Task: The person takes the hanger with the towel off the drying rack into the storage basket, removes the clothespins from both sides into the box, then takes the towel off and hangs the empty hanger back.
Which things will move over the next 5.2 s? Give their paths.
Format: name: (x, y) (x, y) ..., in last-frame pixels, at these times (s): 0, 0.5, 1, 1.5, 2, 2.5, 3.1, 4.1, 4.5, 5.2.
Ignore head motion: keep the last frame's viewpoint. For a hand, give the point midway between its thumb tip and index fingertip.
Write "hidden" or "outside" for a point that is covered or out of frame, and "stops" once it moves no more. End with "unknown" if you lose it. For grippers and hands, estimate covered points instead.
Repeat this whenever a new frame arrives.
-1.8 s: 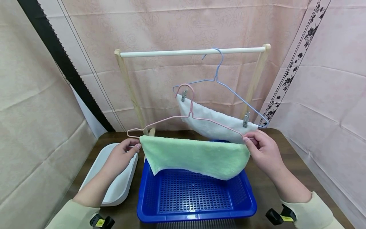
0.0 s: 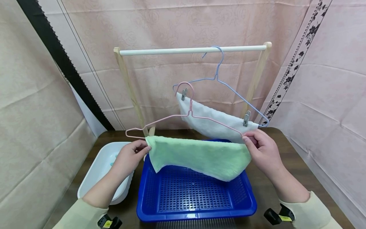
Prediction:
left hand: (149, 147) (153, 150) (156, 154) (157, 157) (159, 161) (159, 165) (157, 164) (143, 142) (145, 145) (154, 156)

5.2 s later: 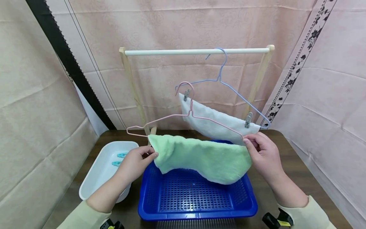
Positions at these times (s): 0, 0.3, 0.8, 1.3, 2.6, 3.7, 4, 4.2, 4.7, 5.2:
left hand: (156, 156) (159, 160) (156, 160) (149, 150) (148, 143) (157, 158) (158, 161) (159, 164) (160, 172) (159, 167)

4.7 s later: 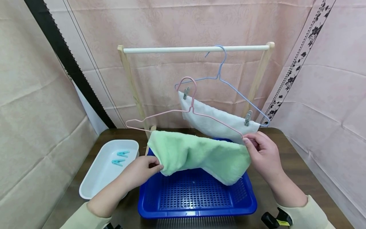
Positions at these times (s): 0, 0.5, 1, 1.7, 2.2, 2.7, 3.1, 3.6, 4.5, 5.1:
left hand: (160, 170) (158, 166) (153, 158) (145, 137) (147, 139) (152, 144) (156, 151) (159, 156) (156, 145) (164, 141)

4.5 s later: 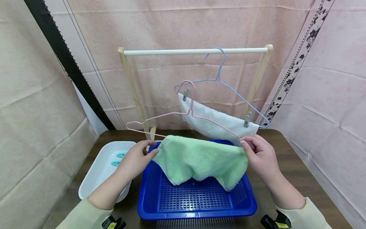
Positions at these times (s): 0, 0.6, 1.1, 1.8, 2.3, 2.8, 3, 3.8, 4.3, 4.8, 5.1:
green towel: (201, 160) (200, 161) (200, 162) (199, 163) (198, 165) (196, 165) (195, 165) (193, 178) stops
pink wire hanger: (190, 110) (190, 111) (188, 111) (188, 111) (191, 110) (193, 109) (194, 108) (196, 107) (198, 106) (201, 106) (203, 105)
left hand: (156, 147) (164, 143) (162, 147) (161, 155) (160, 160) (158, 167) (158, 167) (158, 168) (156, 165) (146, 152) (139, 141)
right hand: (240, 142) (238, 143) (237, 142) (237, 142) (238, 142) (239, 142) (241, 141) (242, 142) (243, 141) (247, 141) (249, 141)

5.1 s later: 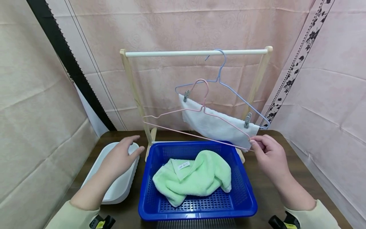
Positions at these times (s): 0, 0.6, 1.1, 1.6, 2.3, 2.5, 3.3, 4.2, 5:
pink wire hanger: (204, 106) (208, 104) (207, 97) (202, 86) (193, 79) (190, 77) (183, 69) (171, 75) (169, 78)
left hand: (140, 141) (132, 117) (132, 99) (131, 88) (132, 83) stops
right hand: (249, 141) (255, 138) (253, 131) (250, 120) (239, 112) (236, 111) (225, 106) (215, 105) (212, 109)

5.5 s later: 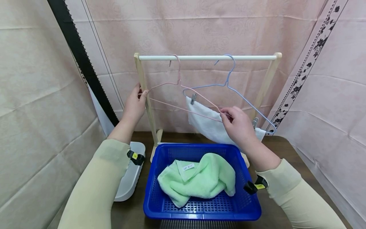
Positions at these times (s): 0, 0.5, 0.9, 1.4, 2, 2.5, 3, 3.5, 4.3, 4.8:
blue wire hanger: (227, 82) (227, 82) (227, 82) (227, 82) (227, 82) (227, 82) (227, 82) (230, 82) (238, 78) (246, 73)
white towel: (217, 128) (217, 128) (217, 128) (217, 128) (217, 128) (225, 129) (226, 128) (230, 130) (235, 129) (240, 127)
right hand: (219, 114) (220, 116) (221, 118) (231, 118) (258, 113) (261, 117) (257, 115) (262, 114) (271, 108) (279, 109)

